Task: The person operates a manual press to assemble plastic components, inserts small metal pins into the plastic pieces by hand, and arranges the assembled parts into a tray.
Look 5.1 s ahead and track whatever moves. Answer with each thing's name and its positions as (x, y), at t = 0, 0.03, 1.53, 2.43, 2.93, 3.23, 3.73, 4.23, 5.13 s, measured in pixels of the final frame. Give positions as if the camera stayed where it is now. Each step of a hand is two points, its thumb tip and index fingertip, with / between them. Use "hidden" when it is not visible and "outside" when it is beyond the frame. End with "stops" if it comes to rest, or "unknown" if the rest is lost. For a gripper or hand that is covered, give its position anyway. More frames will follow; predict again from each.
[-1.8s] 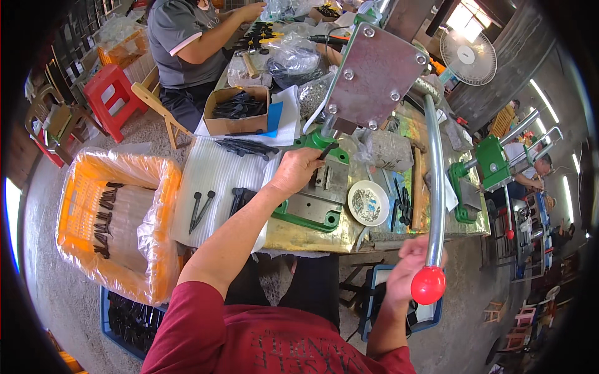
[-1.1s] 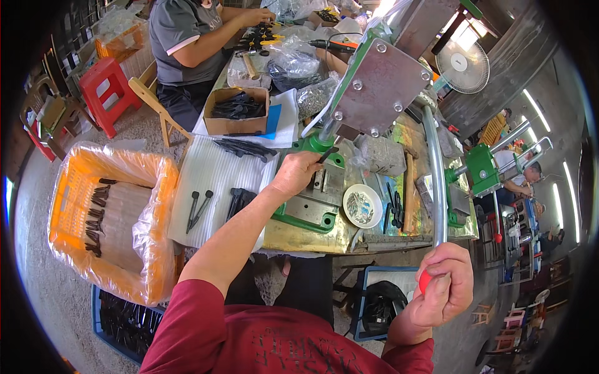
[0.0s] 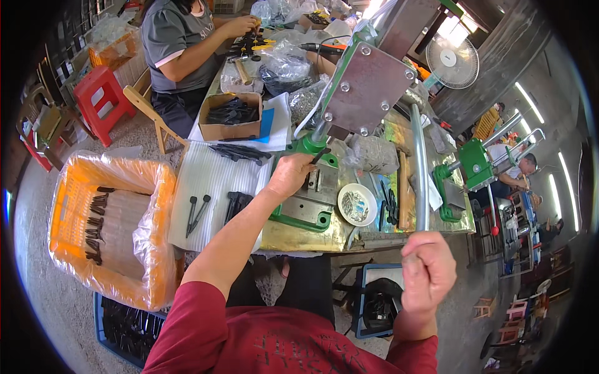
single black plastic piece: (318, 156) (319, 156) (263, 147) hidden hidden hidden hidden hidden hidden
bunch of black plastic pieces: (237, 205) (237, 205) (237, 205) (242, 208) (244, 202) (244, 201) (243, 199) (226, 197) (204, 201)
left hand: (314, 168)/(312, 163) (315, 168)/(312, 163) (267, 165)/(263, 167) (246, 215)/(229, 202) (248, 213)/(231, 195) (247, 211)/(233, 196) (243, 211)/(232, 194) (232, 206)/(223, 185) (214, 196)/(207, 189)
right hand: (403, 256)/(410, 256) (404, 257)/(412, 256) (442, 281)/(447, 240) (371, 261)/(368, 254) (351, 264)/(348, 258) (345, 264)/(343, 260) (338, 265)/(336, 259) (335, 265)/(332, 260) (322, 264)/(320, 259)

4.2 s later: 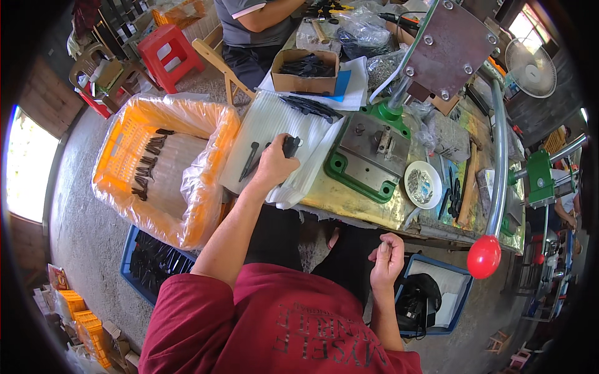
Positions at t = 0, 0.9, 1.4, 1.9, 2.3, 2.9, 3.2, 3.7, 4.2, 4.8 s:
bunch of black plastic pieces: (289, 148) (265, 147) (262, 141) (289, 149) (290, 156) (260, 148) (208, 180) (130, 248) (139, 253) (129, 259)
left hand: (294, 159)/(288, 137) (276, 145)/(271, 137) (276, 140)/(268, 128) (300, 155)/(292, 133) (304, 163)/(292, 136) (279, 142)/(272, 141) (225, 173)/(220, 167) (136, 238)/(132, 235) (144, 245)/(142, 244) (138, 253)/(134, 251)
right hand: (385, 242)/(384, 236) (373, 237)/(372, 232) (317, 218)/(312, 205) (317, 224)/(315, 206) (318, 222)/(316, 208) (321, 219)/(319, 205) (325, 217)/(322, 204) (331, 213)/(330, 203) (347, 215)/(347, 206) (352, 211)/(351, 203)

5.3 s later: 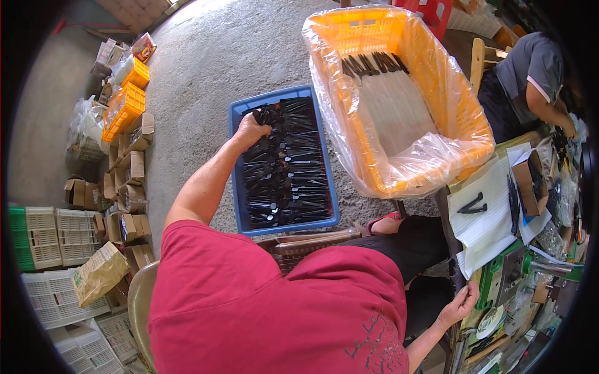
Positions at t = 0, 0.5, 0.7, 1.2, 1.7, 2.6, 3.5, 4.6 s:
bunch of black plastic pieces: (264, 119) (267, 169) (272, 174) (296, 150) (286, 129) (301, 135) (410, 219) (412, 235)
left hand: (270, 129)/(271, 123) (267, 177)/(270, 168) (272, 182)/(274, 173) (302, 162)/(301, 155) (301, 136)/(299, 135) (310, 123)/(306, 123) (424, 231)/(427, 219) (426, 248)/(424, 237)

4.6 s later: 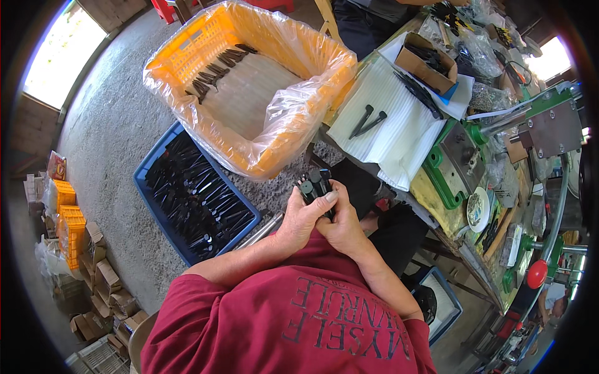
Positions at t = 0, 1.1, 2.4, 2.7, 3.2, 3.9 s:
bunch of black plastic pieces: (316, 190) (327, 233) (229, 207) (199, 187) (208, 184) (205, 186)
left hand: (332, 193)/(328, 184) (314, 220)/(318, 209) (220, 216)/(219, 207) (199, 195)/(198, 188) (214, 191)/(205, 185) (218, 190)/(201, 181)
right hand: (317, 217)/(327, 183) (324, 240)/(316, 220) (276, 204)/(273, 192) (303, 189)/(297, 183) (308, 188)/(301, 184) (306, 190)/(301, 185)

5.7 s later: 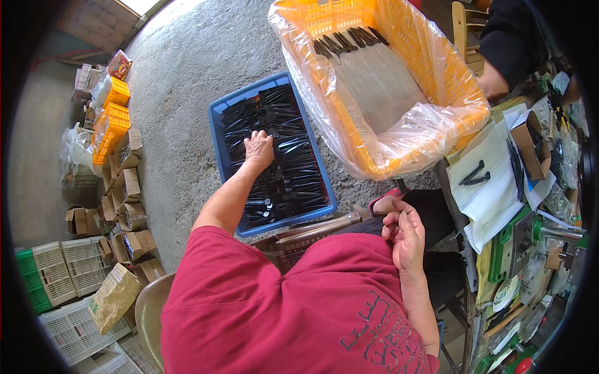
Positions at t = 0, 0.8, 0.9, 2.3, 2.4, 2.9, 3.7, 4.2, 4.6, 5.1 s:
pair of black plastic pieces: (475, 175) (475, 175) (475, 175) (475, 175) (475, 175) (475, 175) (480, 163) (473, 158) (472, 154) (473, 153)
left hand: (270, 149)/(270, 142) (280, 161)/(272, 155) (280, 161)/(272, 154) (459, 149)/(451, 141) (460, 145)/(451, 138) (455, 140)/(454, 133) (465, 152)/(465, 146) (461, 161)/(458, 150) (460, 155)/(457, 147) (464, 154)/(459, 147)
right hand: (404, 211)/(397, 202) (405, 210)/(397, 202) (405, 210)/(397, 202) (417, 243)/(413, 235) unknown

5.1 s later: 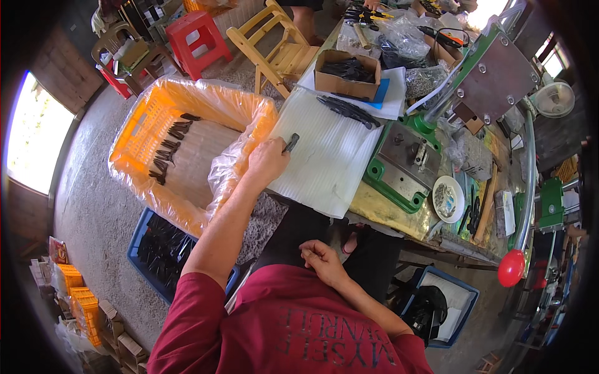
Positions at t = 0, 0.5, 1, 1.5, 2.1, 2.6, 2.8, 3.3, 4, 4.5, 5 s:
pair of black plastic pieces: (289, 146) (288, 143) (259, 160) (250, 171) (272, 181) (329, 201) (350, 213) (377, 226) (360, 224) (365, 226) (358, 218)
left hand: (286, 153)/(281, 151) (289, 148)/(288, 142) (269, 170)/(272, 159) (262, 183)/(265, 173) (272, 190)/(276, 179) (295, 200)/(298, 185) (303, 202)/(307, 186) (324, 202)/(330, 188) (310, 194)/(318, 178) (313, 199)/(318, 184) (312, 201)/(315, 186)
right hand: (305, 251)/(301, 248) (313, 248)/(310, 242) (342, 133)/(342, 129) (340, 136)/(343, 136) (384, 168)/(390, 168) (429, 266)/(430, 270) (426, 296)/(425, 299) (418, 346)/(416, 348) (381, 365)/(376, 368) (376, 363)/(378, 366) (383, 363)/(382, 366)

